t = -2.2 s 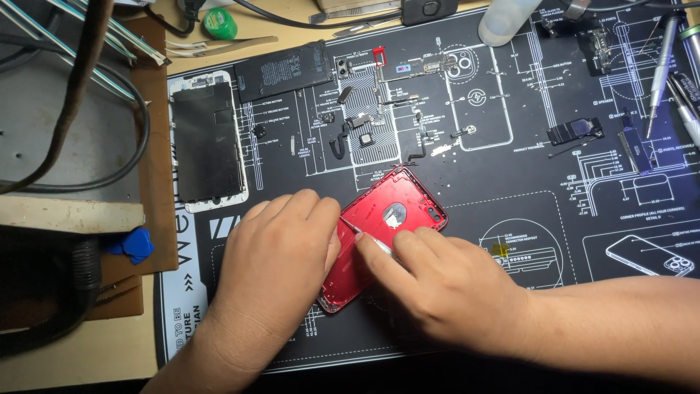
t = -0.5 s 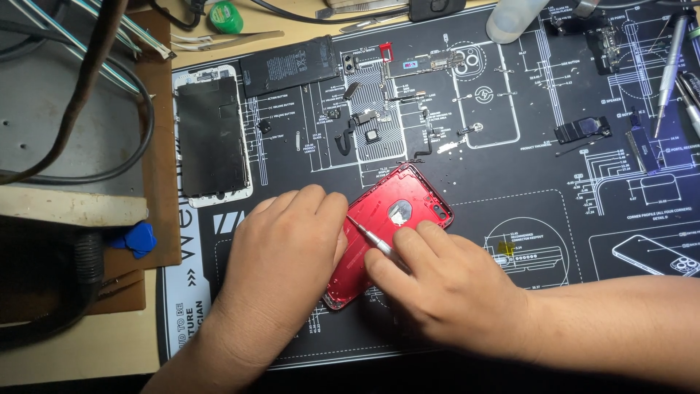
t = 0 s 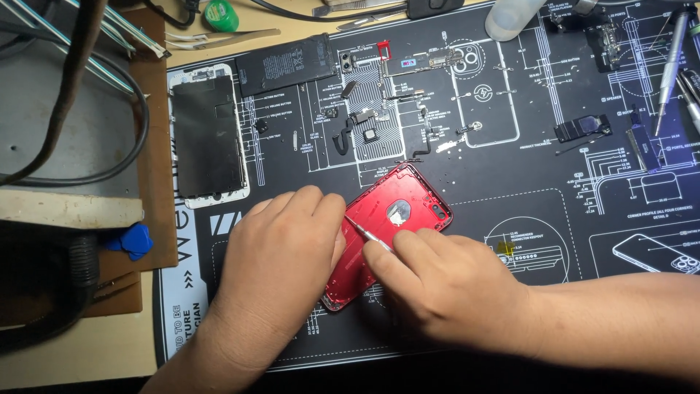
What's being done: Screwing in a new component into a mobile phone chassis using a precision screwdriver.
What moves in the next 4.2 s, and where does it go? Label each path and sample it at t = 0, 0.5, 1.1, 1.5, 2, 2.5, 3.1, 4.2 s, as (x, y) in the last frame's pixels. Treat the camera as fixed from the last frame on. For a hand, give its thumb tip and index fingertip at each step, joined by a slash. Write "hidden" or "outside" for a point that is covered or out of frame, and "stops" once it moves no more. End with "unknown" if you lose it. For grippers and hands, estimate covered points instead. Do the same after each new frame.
silver precision screwdriver: (378, 242) (368, 233) (381, 242) (363, 233) (361, 231) (359, 231) (362, 235) (365, 237)
right hand: (394, 264)/(375, 251) (400, 259)/(384, 235) (400, 267)/(372, 238) (397, 263)/(374, 234) (395, 267)/(371, 238) (399, 268)/(369, 232) (398, 269)/(376, 240) (396, 267)/(380, 240)

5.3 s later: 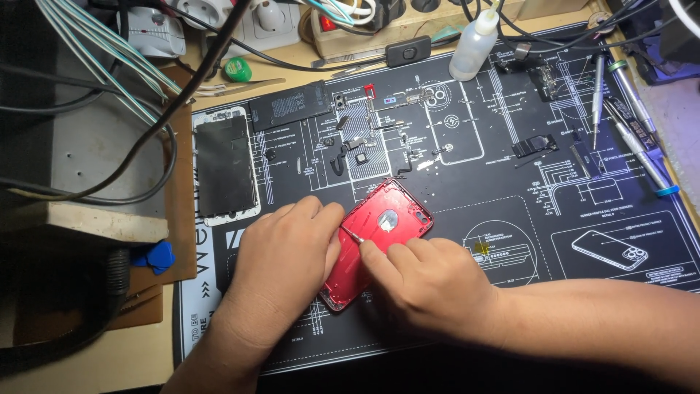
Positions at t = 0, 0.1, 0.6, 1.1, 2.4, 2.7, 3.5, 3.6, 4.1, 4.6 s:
red phone chassis: (370, 236) (370, 237) (367, 241) (370, 259) (353, 249) stops
silver precision screwdriver: (360, 241) (374, 249) (368, 239) (530, 103) (535, 125) (503, 141) (395, 217) stops
left hand: (330, 233)/(322, 238) (330, 234)/(322, 237) (330, 228)/(319, 234) (334, 240)/(333, 237) (330, 221)/(329, 219) (347, 222)/(347, 211) (362, 231)/(361, 228) (362, 233)/(363, 228) (369, 235)/(365, 231) (368, 236)/(360, 236)
right hand: (385, 264)/(369, 246) (384, 263)/(369, 247) (388, 258)/(381, 245) (547, 115)/(522, 96) (566, 126)/(529, 131) (520, 145)/(496, 143) (420, 215)/(400, 208) (418, 216)/(399, 208) (415, 217)/(394, 207) (414, 216)/(393, 210)

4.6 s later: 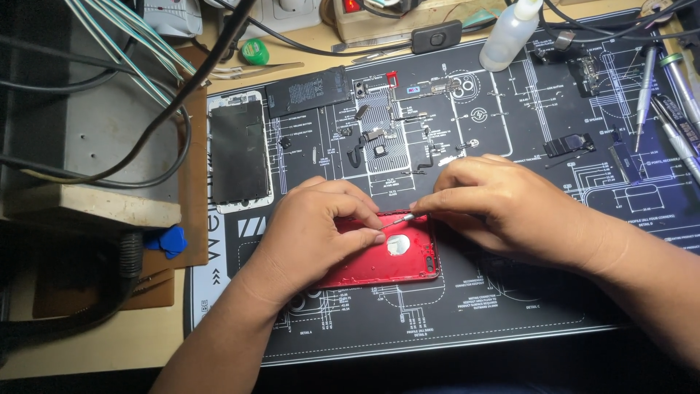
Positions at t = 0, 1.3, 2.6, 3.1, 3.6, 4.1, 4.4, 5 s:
red phone chassis: (372, 252) (372, 252) (371, 251) (353, 261) (328, 270) (327, 267) (327, 266) (333, 264)
silver precision screwdriver: (411, 217) (410, 218) (433, 185) (438, 178) (433, 187) (410, 217) (393, 246) (341, 276)
left hand: (386, 235)/(377, 234) (386, 237)/(377, 233) (378, 224)/(371, 219) (346, 225)/(344, 228) (301, 240)/(300, 240) (296, 242)/(286, 201) (302, 224)/(287, 200) (292, 238)/(291, 211)
right hand: (435, 217)/(414, 210) (436, 218)/(415, 209) (456, 192)/(436, 173) (461, 184)/(443, 167) (454, 191)/(436, 174) (442, 223)/(412, 209) (420, 249)/(395, 237) (361, 271)/(351, 268)

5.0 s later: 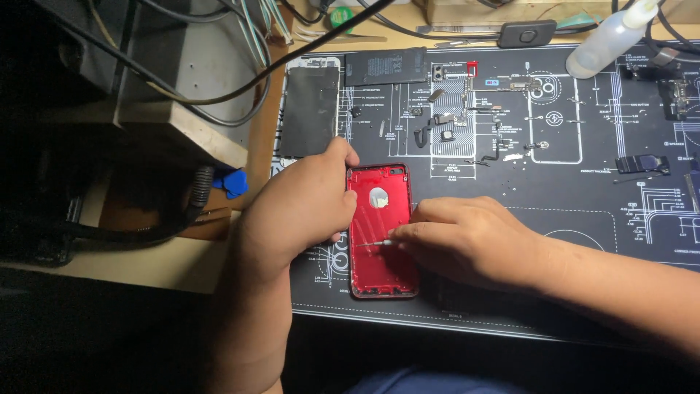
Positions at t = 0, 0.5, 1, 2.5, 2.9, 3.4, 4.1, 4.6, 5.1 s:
silver precision screwdriver: (389, 242) (383, 240) (380, 241) (388, 218) (387, 221) (387, 223) (382, 240) stops
left hand: (350, 198)/(350, 175) (338, 232)/(343, 171) (341, 241)/(346, 171) stops
right hand: (410, 240)/(400, 237) (396, 237)/(392, 233) (391, 241)/(391, 236) (400, 230)/(392, 214) (401, 231)/(393, 218) (400, 233)/(393, 219) (388, 247)/(384, 233) stops

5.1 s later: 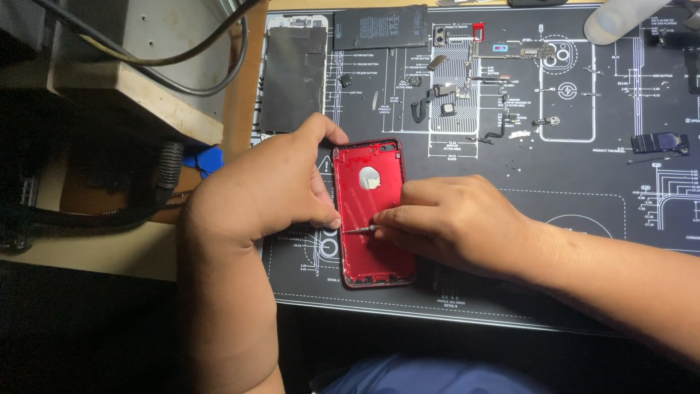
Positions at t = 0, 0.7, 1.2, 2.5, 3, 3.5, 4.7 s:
silver precision screwdriver: (374, 228) (383, 228) (378, 230) (376, 235) (373, 232) (380, 239) (604, 77)
left hand: (332, 226)/(342, 151) (333, 228)/(342, 152) (331, 232)/(341, 151) (336, 231)/(342, 148) (333, 230)/(340, 149) (338, 224)/(341, 148) (350, 177)/(345, 152)
right hand: (383, 235)/(384, 219) (387, 236)/(373, 216) (385, 237)/(389, 227) (375, 244)/(368, 224) (387, 237)/(390, 232) (402, 244)/(392, 234) (596, 100)/(626, 100)

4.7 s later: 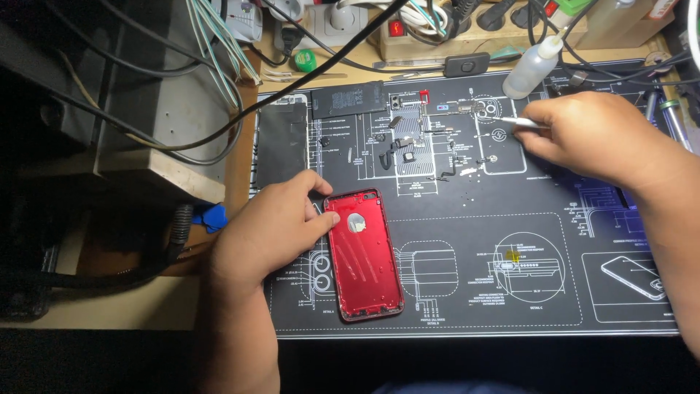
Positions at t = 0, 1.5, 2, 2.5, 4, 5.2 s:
silver precision screwdriver: (525, 123) (411, 203) (408, 201) (435, 161) (397, 201) (389, 207)
left hand: (333, 218)/(328, 198) (364, 227)/(370, 220) (375, 219)/(375, 220) (350, 212)/(341, 228) (366, 223)/(361, 219) (352, 228)/(345, 238)
right hand: (523, 140)/(545, 138) (405, 222)/(396, 207) (393, 221)/(386, 202) (419, 174)/(422, 175) (391, 216)/(386, 217) (378, 226)/(380, 218)

